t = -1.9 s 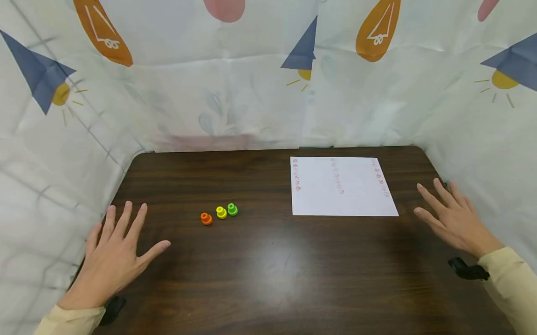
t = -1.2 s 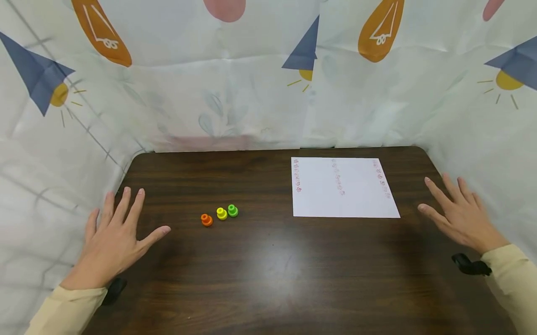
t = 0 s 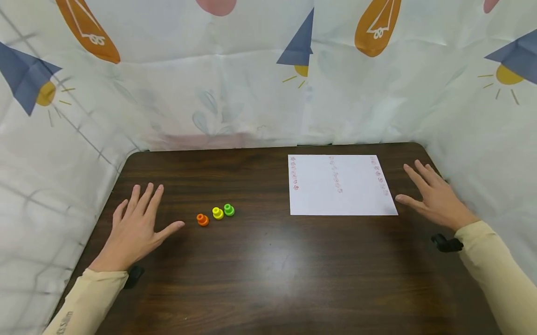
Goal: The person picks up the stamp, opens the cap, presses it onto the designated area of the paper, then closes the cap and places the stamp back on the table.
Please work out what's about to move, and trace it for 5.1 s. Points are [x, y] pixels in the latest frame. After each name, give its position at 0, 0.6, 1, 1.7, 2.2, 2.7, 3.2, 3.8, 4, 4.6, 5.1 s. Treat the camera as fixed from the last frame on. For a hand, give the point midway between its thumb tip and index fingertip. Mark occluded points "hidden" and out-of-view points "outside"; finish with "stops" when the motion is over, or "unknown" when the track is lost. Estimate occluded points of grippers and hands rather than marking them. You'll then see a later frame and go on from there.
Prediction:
orange stamp cap: [204, 223] [204, 223] [204, 223] [204, 223] [204, 223] [206, 220] [206, 219] [202, 218] [202, 217] [206, 217] [214, 216]
white paper sheet with red stamp marks: [339, 184] [339, 184] [339, 184] [339, 184] [337, 185] [335, 187] [333, 189] [329, 194] [328, 196] [325, 203] [321, 212]
left hand: [159, 206] [170, 205] [177, 203] [190, 212] [191, 217] [192, 216] [193, 217] [188, 216] [187, 216] [189, 215] [197, 214]
right hand: [398, 182] [383, 188] [377, 188] [372, 189] [370, 191] [368, 193] [365, 196] [362, 202] [361, 204] [358, 211] [355, 219]

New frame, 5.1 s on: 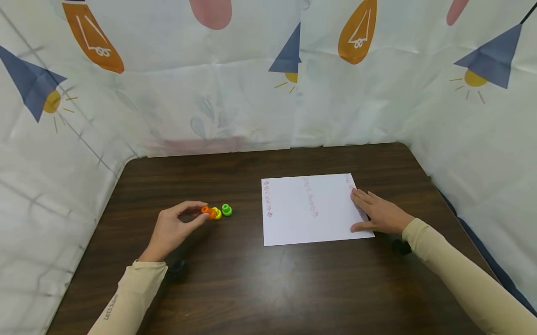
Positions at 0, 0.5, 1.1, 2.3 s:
orange stamp: [207, 211] [219, 212] [223, 213] [241, 190]
orange stamp cap: [212, 215] [225, 217] [229, 217] [249, 192]
left hand: [197, 212] [209, 213] [214, 214] [228, 190]
right hand: [346, 214] [344, 219] [347, 217] [323, 167]

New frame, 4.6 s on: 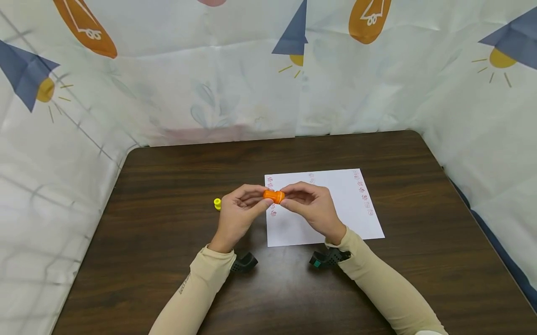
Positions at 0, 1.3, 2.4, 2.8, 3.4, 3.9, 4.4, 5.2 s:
orange stamp: [272, 195] [272, 195] [270, 199] [271, 202] [271, 207] [271, 210] [273, 214] [273, 217]
orange stamp cap: [280, 197] [285, 197] [300, 189] [308, 187] [313, 186] [315, 187] stops
left hand: [261, 198] [261, 197] [259, 200] [260, 204] [260, 209] [261, 211] [263, 215] [266, 220]
right hand: [273, 199] [275, 199] [294, 191] [302, 189] [308, 187] [309, 188] stops

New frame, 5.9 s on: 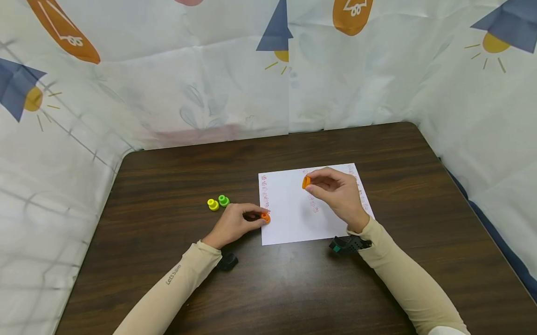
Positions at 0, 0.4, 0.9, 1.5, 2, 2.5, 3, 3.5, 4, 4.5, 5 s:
orange stamp: [265, 217] [265, 218] [266, 217] [265, 219] [265, 219] [264, 220] [264, 217] [264, 203] [265, 192] [269, 190] [271, 194]
orange stamp cap: [306, 182] [306, 183] [306, 182] [307, 181] [308, 181] [309, 181] [309, 181] [308, 182] [305, 183] [301, 186] [295, 193]
left hand: [258, 220] [259, 221] [260, 221] [259, 221] [259, 222] [257, 225] [257, 221] [255, 206] [256, 194] [257, 192] [261, 197]
right hand: [300, 183] [299, 184] [300, 183] [301, 183] [302, 183] [302, 182] [302, 182] [302, 182] [300, 184] [295, 188] [288, 195]

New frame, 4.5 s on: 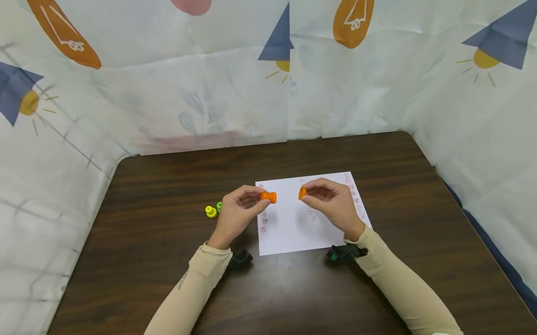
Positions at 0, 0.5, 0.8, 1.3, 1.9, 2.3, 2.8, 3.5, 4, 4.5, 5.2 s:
orange stamp: [269, 196] [272, 200] [275, 204] [277, 205] [279, 207] [279, 208] [280, 208] [278, 208] [269, 208] [244, 206] [191, 206]
orange stamp cap: [302, 193] [296, 200] [293, 203] [290, 207] [290, 208] [289, 209] [288, 210] [285, 211] [275, 213] [250, 210] [199, 209]
left hand: [258, 199] [262, 203] [264, 206] [267, 208] [268, 210] [269, 211] [269, 211] [269, 208] [259, 209] [233, 207] [180, 208]
right hand: [296, 195] [289, 202] [287, 206] [283, 209] [282, 211] unknown

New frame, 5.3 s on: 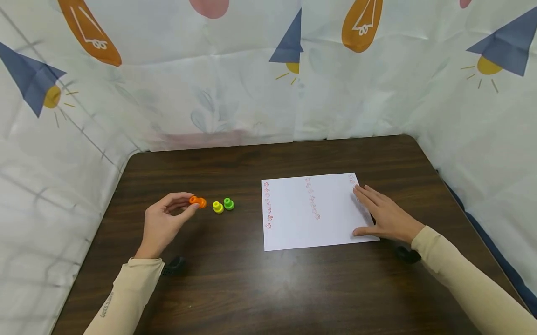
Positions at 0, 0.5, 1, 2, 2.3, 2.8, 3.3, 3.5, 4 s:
orange stamp: [196, 200] [185, 202] [180, 204] [178, 205] [178, 205] [179, 206] [179, 206] hidden hidden
orange stamp cap: [203, 204] [191, 204] [186, 206] [182, 208] [182, 208] [181, 209] [181, 209] hidden hidden
left hand: [185, 202] [172, 203] [169, 205] [167, 206] [165, 204] [163, 196] [187, 200] [196, 203] [206, 205]

